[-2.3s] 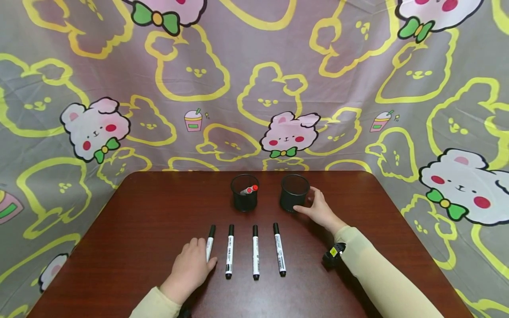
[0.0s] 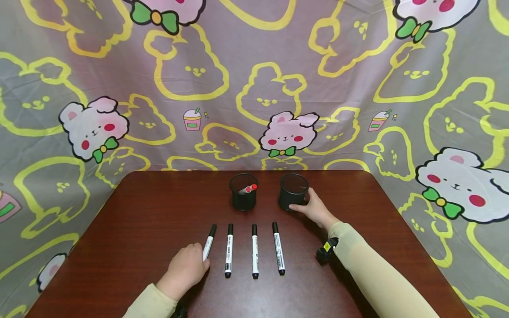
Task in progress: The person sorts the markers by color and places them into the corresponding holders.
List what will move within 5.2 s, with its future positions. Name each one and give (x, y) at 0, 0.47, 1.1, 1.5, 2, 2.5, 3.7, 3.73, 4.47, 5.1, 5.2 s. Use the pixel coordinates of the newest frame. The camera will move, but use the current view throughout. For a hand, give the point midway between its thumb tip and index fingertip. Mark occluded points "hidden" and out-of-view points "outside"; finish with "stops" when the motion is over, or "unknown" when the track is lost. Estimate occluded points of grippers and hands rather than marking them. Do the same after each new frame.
white marker with black cap: (207, 248) (206, 248) (204, 246) (203, 243) (202, 239) (203, 234) (205, 230) (205, 230) (206, 226) (207, 221) (207, 221)
left hand: (202, 261) (201, 261) (198, 256) (198, 251) (198, 244) (199, 240) (199, 232) (198, 232) (199, 227) stops

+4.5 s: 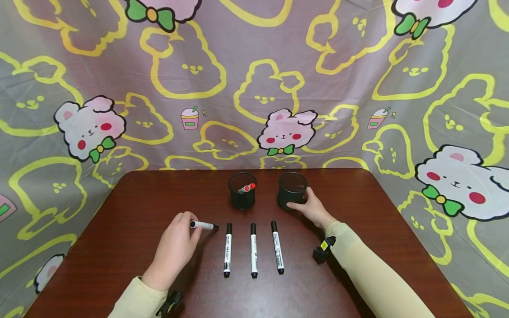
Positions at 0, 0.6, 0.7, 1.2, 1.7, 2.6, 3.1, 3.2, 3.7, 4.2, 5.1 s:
white marker with black cap: (204, 225) (205, 221) (205, 220) (208, 216) (212, 212) (234, 193) (252, 185) (254, 185) (267, 181) (274, 179) (277, 177)
left hand: (197, 227) (197, 224) (197, 223) (200, 219) (202, 215) (225, 198) (245, 188) (248, 186) (262, 183) (268, 179) (273, 176)

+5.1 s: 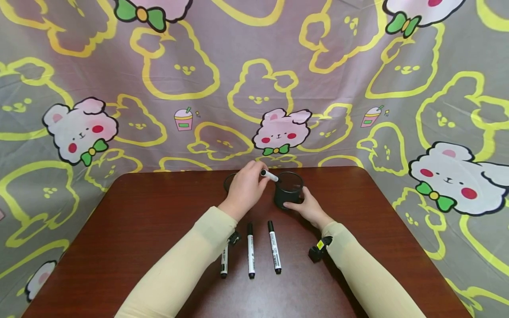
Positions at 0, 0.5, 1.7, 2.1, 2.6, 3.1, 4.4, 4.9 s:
white marker with black cap: (272, 177) (275, 178) (279, 183) (281, 183) (282, 183) (285, 186) (286, 189) (287, 189)
left hand: (268, 176) (272, 176) (276, 180) (277, 180) (279, 179) (283, 180) (285, 186) (286, 187)

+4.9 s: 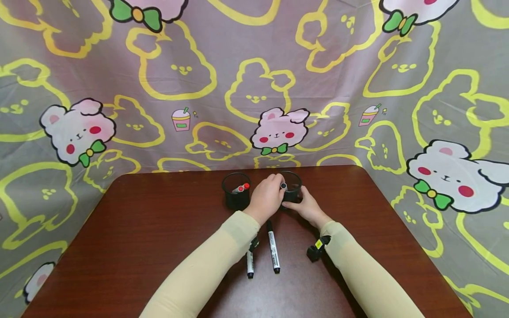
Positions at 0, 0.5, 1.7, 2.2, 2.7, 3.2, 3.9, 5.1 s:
left hand: (284, 187) (282, 187) (267, 188) (256, 198) (243, 209) (234, 219) (227, 238) (225, 251)

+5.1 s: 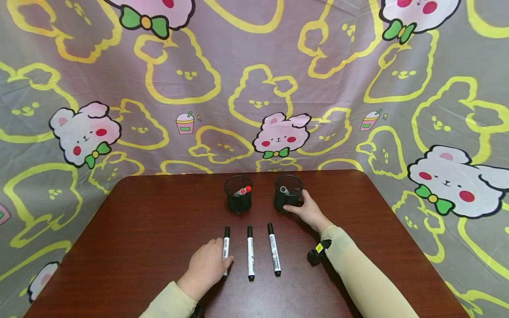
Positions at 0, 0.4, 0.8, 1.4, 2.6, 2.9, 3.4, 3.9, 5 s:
white marker with black cap: (226, 252) (225, 251) (226, 251) (226, 251) (224, 250) (223, 251) (223, 250) (221, 247) (216, 242)
left hand: (226, 253) (226, 259) (225, 261) (224, 264) (220, 265) (220, 264) (218, 263) (216, 258) (211, 246)

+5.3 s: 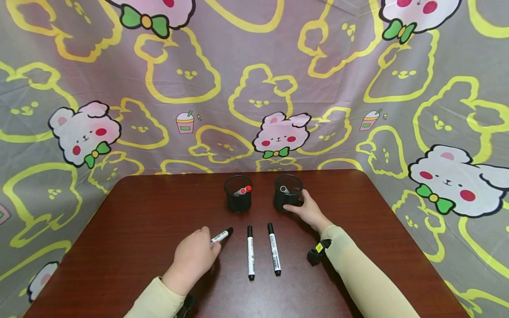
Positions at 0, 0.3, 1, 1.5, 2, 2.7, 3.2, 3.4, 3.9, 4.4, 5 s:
white marker with black cap: (216, 239) (216, 237) (218, 234) (219, 233) (220, 233) (219, 232) (219, 231) (218, 231) (218, 228) (217, 225) (216, 223)
left hand: (211, 244) (211, 241) (213, 236) (214, 234) (215, 234) (215, 234) (213, 230) (213, 230) (211, 229) stops

